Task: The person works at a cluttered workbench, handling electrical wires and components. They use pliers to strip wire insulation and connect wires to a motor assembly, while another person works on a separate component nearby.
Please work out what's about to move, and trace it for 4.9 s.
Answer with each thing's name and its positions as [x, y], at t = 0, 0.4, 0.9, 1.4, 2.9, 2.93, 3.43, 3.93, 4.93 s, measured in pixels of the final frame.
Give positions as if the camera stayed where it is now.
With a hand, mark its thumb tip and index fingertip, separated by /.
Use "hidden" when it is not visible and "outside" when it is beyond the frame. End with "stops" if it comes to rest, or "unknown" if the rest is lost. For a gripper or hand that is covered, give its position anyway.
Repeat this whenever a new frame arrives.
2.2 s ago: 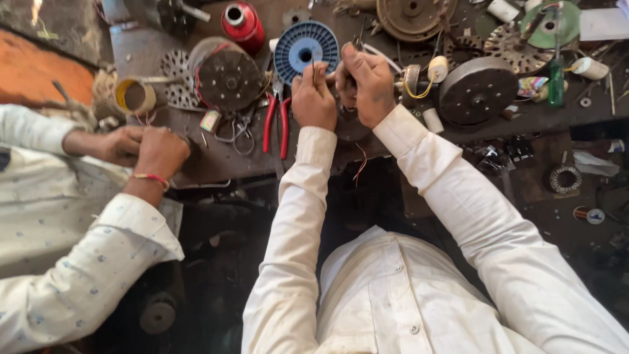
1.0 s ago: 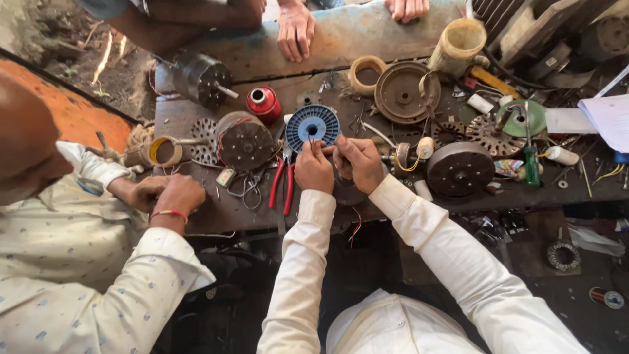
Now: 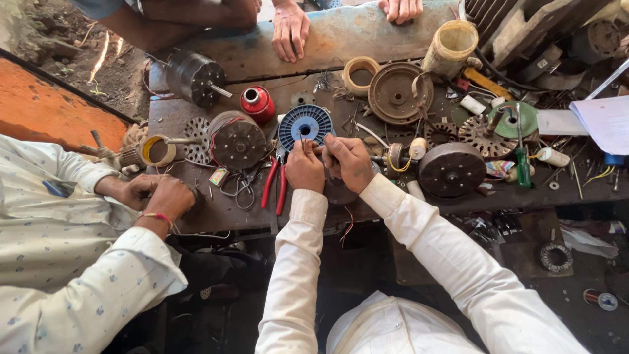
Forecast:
brown round fan motor with shaft: [339, 184] [339, 184] [339, 184] [339, 184] [339, 184] [339, 184] [339, 184] [328, 178] [347, 114]
left hand: [309, 140]/[311, 146] [310, 141]/[312, 145] [309, 137]/[312, 144] [309, 139]/[310, 144] [305, 139]/[305, 141] [305, 139]/[305, 141] [269, 238]/[284, 236] [263, 300]/[278, 296] [265, 210]/[272, 215]
right hand: [332, 136]/[330, 162] [333, 136]/[330, 162] [330, 161]/[324, 160] [326, 173]/[345, 159] [324, 171]/[331, 165] [324, 171]/[330, 165] [326, 183]/[359, 144] [331, 158]/[330, 159] [358, 81]/[361, 105]

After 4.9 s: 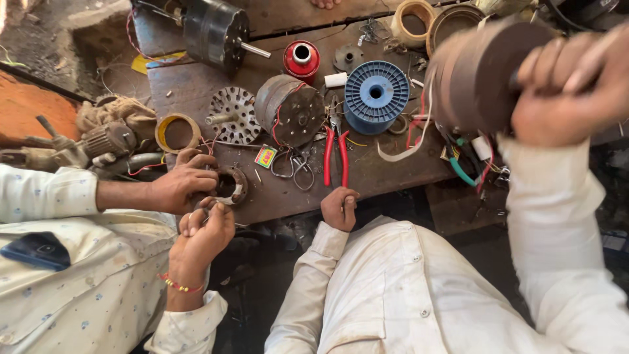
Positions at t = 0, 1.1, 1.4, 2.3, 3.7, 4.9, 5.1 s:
brown round fan motor with shaft: [486, 79] hidden hidden outside stops
black cylindrical motor with wires and long bolts: [214, 34] [214, 34] [214, 34] [247, 31] [446, 160] [436, 141] [435, 141]
teal and black handled pliers: [460, 162] [460, 162] [460, 162] [460, 162] [460, 162] [483, 147] [487, 145]
left hand: [352, 192]/[356, 195] [370, 175]/[372, 179] [372, 169]/[372, 172] [375, 171]/[374, 173] [351, 173]/[367, 178] [358, 168]/[364, 171] [357, 173]/[366, 177]

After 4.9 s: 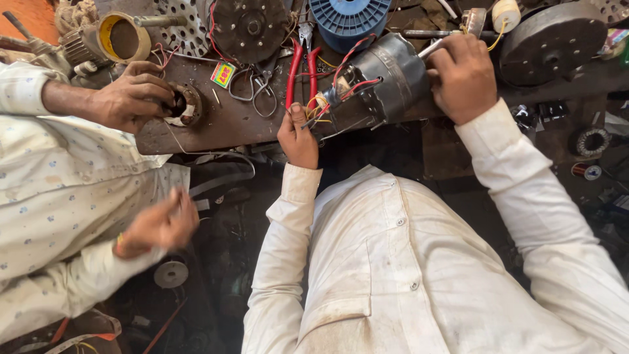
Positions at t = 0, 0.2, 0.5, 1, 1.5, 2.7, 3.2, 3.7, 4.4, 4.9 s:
black cylindrical motor with wires and long bolts: [387, 79] [386, 79] [388, 81] [393, 91] [390, 81] [385, 4] outside outside outside hidden
grey metal motor with red lead wires: [249, 26] [249, 26] [249, 26] [249, 26] [249, 26] [249, 26] [249, 26] [249, 26] [237, 13] [351, 74]
left hand: [296, 107]/[308, 111] [294, 113]/[310, 118] [282, 120]/[301, 123] [345, 157]/[322, 122] [288, 122]/[293, 109] [262, 119]/[271, 123] [262, 104]/[267, 113] [269, 103]/[272, 114] [256, 95]/[266, 101] [236, 118]/[252, 119]
right hand: [433, 73]/[437, 65] [434, 85]/[437, 81] [446, 116]/[460, 112] [446, 127]/[459, 114] [444, 132]/[460, 113] [357, 52]/outside unknown

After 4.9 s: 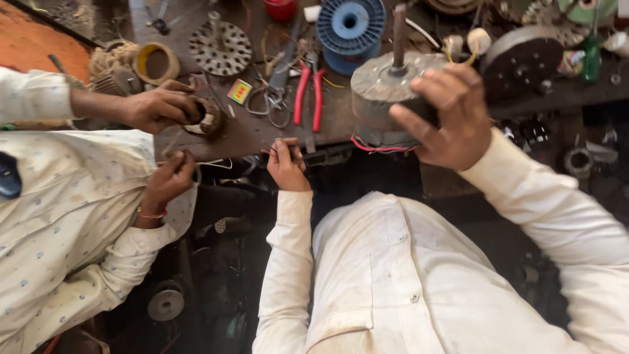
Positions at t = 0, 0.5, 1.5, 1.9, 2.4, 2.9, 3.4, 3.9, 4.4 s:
grey metal motor with red lead wires: [396, 100] [388, 120] [360, 90] [353, 92] stops
teal and black handled pliers: [464, 113] [464, 113] [464, 113] [464, 113] [464, 113] [464, 113] [466, 124] [499, 160] [482, 205]
thin brown wire sleeve piece: [270, 147] [291, 123] [346, 62] [344, 110] [341, 161] [408, 141] stops
left hand: [282, 140]/[296, 141] [367, 100]/[363, 88] [375, 78]/[364, 70] [340, 83]/[330, 71] [372, 164]/[373, 160] [435, 155]/[435, 156] [437, 154]/[433, 158] [439, 150]/[438, 152] [439, 148]/[441, 148]
right hand: [410, 124]/[390, 107] [393, 144]/[379, 137] [394, 134]/[401, 114] [392, 118]/[400, 110] [444, 170]/[432, 164] [453, 180]/[438, 173] [459, 141]/[475, 128] [486, 173]/[502, 167] [464, 212]/[468, 213]

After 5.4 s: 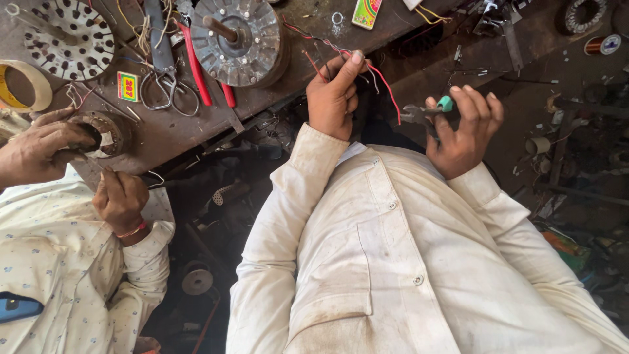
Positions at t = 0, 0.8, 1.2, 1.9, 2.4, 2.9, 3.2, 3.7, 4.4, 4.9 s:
teal and black handled pliers: [429, 112] [439, 110] [400, 113] [384, 125] [378, 121] [377, 95] [309, 20] outside outside outside
thin brown wire sleeve piece: [313, 64] [301, 105] [340, 109] [337, 133] [335, 130] [293, 112] hidden hidden hidden [243, 81]
left hand: [355, 57]/[358, 62] [345, 100]/[334, 92] [358, 115]/[356, 104] [352, 125]/[337, 120] [339, 110]/[324, 119] [302, 105]/[296, 91] [252, 93]/[245, 75] [251, 86]/[246, 59] [252, 83]/[241, 52] [249, 74]/[234, 53]
right hand: [430, 114]/[428, 100] [428, 108]/[435, 108] [394, 126]/[399, 118] [392, 155]/[370, 142] [374, 159]/[355, 135] [373, 126]/[358, 92] [280, 62]/[270, 36] [197, 25]/[192, 10] [206, 13]/[198, 6] [286, 30]/[270, 15]

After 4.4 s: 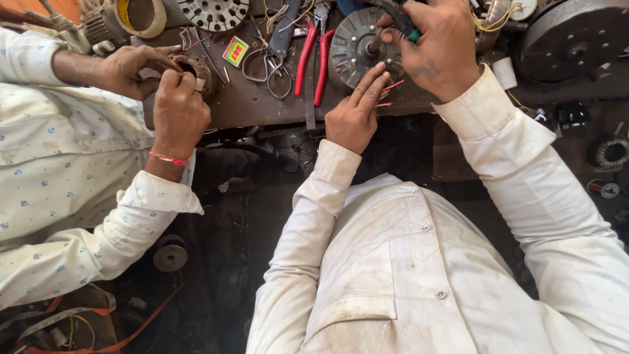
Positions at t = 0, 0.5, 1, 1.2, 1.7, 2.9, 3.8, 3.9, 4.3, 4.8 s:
teal and black handled pliers: [397, 17] [457, 36] [428, 113] [430, 119] [437, 129] [429, 141] [426, 158] [467, 154] [454, 134] [426, 74]
thin brown wire sleeve piece: hidden [374, 95] [395, 110] [396, 115] [399, 110] [412, 115] [424, 160] [422, 176] [402, 119] hidden
left hand: [371, 99]/[387, 71] [381, 91]/[382, 70] [410, 109]/[413, 97] [414, 112]/[416, 101] [414, 116]/[419, 108] [419, 124]/[417, 122] [430, 143]/[415, 147] [429, 148]/[413, 152] [406, 137]/[400, 135] [389, 153]/[380, 129]
right hand: [392, 31]/[392, 23] [439, 72]/[437, 55] [454, 139]/[446, 121] [452, 141]/[446, 132] [451, 154]/[446, 131] [448, 162]/[444, 149] [433, 191]/[428, 162] [457, 175]/[460, 144] [458, 153]/[462, 141] [442, 101]/[455, 81]

